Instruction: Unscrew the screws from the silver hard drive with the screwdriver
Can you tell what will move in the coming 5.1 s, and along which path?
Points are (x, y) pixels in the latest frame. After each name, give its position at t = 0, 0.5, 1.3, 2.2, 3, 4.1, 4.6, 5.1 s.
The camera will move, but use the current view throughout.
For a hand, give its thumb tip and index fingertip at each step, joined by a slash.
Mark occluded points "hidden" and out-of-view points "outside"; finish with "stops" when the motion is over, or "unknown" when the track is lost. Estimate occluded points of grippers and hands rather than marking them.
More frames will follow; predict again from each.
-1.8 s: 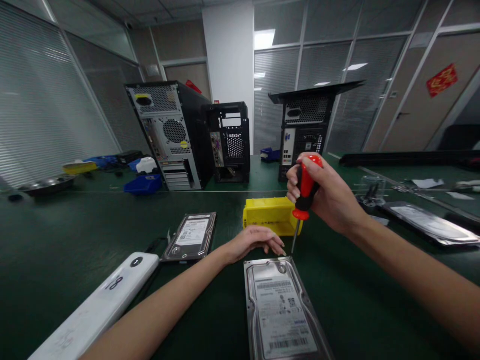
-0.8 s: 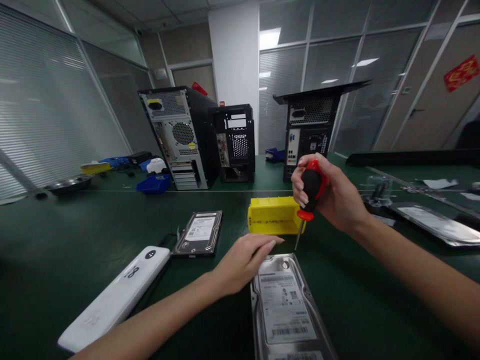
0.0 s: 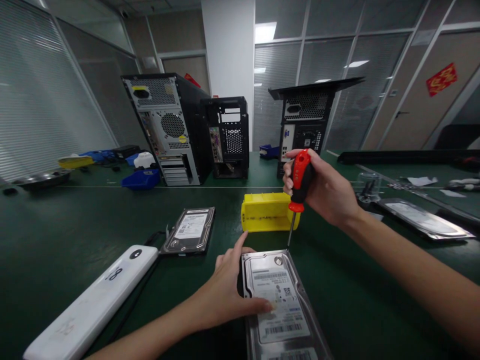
red and black screwdriver: (298, 195) (298, 197) (303, 196) (310, 194) (304, 193) (309, 195) (312, 198) (313, 195)
silver hard drive: (279, 302) (278, 302) (280, 300) (288, 297) stops
left hand: (273, 312)/(246, 231) (247, 287)/(246, 233) (279, 339)/(260, 246) outside/(272, 251) (303, 257)/(296, 248) stops
right hand: (310, 152)/(289, 158) (303, 157)/(292, 162) (311, 152)/(301, 160) (319, 147)/(306, 156) (313, 154)/(297, 158) (327, 142)/(302, 161) (325, 145)/(305, 162) (324, 147)/(312, 161)

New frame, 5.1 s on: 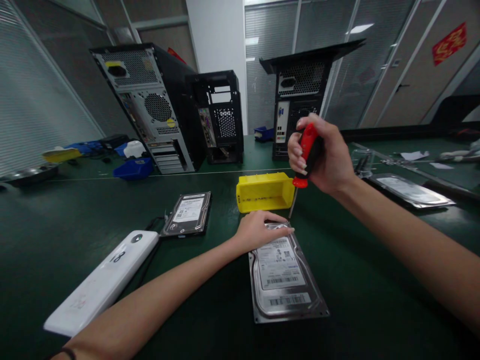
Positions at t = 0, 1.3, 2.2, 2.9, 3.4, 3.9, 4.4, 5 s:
right hand: (313, 118)/(302, 135) (310, 119)/(291, 137) (309, 120)/(291, 132) (312, 116)/(286, 137) (310, 121)/(293, 125) (311, 122)/(295, 128) (302, 123)/(297, 129) (302, 124)/(304, 130)

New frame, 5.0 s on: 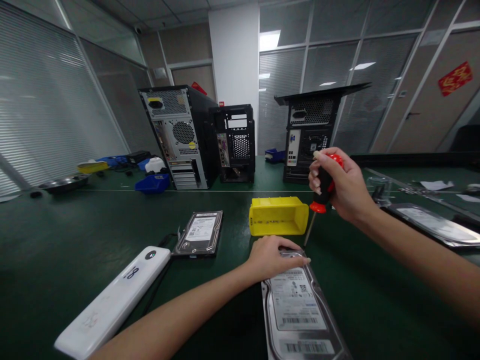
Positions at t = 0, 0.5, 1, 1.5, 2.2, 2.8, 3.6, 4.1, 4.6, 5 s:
red and black screwdriver: (322, 197) (317, 199) (314, 199) (315, 199) (314, 199) (317, 199) (320, 201) (322, 202) (321, 201) (310, 200)
right hand: (318, 156)/(320, 161) (312, 159)/(314, 166) (321, 158)/(310, 163) (331, 154)/(309, 163) (325, 155)/(310, 170) (331, 153)/(314, 167) (340, 151)/(319, 171) (351, 147)/(320, 168) (329, 154)/(322, 169) (319, 153)/(302, 166)

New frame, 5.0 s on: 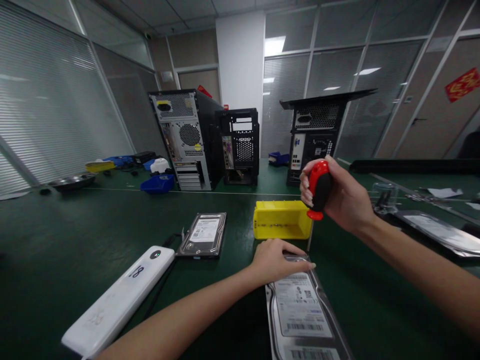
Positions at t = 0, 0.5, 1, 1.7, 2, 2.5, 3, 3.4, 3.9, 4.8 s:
red and black screwdriver: (317, 204) (325, 205) (328, 205) (324, 202) (324, 203) (329, 204) (334, 206) (330, 205) stops
right hand: (327, 158)/(309, 170) (343, 152)/(319, 167) (328, 163)/(333, 172) (330, 164)/(325, 167) (343, 161)/(322, 163) (338, 162)/(330, 165) (333, 164)/(343, 175) (329, 163)/(333, 176) (325, 164)/(332, 175) (346, 157)/(333, 157)

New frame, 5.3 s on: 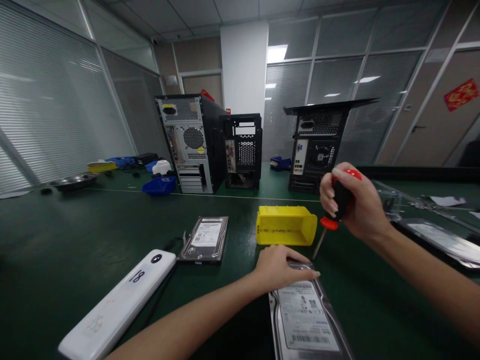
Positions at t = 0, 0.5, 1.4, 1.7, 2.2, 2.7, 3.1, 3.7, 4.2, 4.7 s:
right hand: (335, 174)/(340, 184) (337, 172)/(328, 178) (352, 169)/(327, 176) (342, 179)/(328, 187) (344, 174)/(329, 182) (343, 179)/(337, 184) (351, 171)/(330, 179) (342, 175)/(326, 178) (334, 181)/(331, 172) (336, 179)/(344, 177)

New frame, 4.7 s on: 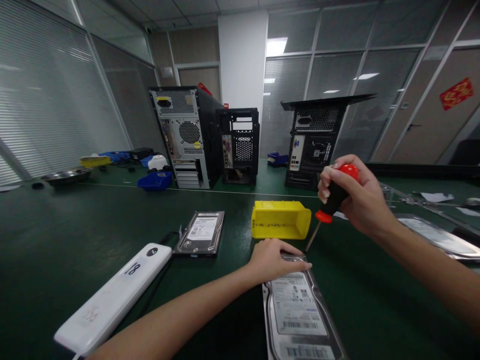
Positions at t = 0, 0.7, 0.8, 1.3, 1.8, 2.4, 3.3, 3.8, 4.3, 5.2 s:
red and black screwdriver: (329, 207) (325, 205) (323, 204) (328, 206) (333, 208) (330, 209) (332, 207) (330, 205) (333, 206) (341, 207)
right hand: (328, 172)/(335, 170) (338, 164)/(326, 166) (339, 165)/(321, 165) (342, 166)/(330, 168) (344, 168)/(341, 174) (338, 169)/(337, 175) (353, 163)/(336, 173) (351, 162)/(332, 175) (355, 166)/(344, 172) (363, 170)/(351, 173)

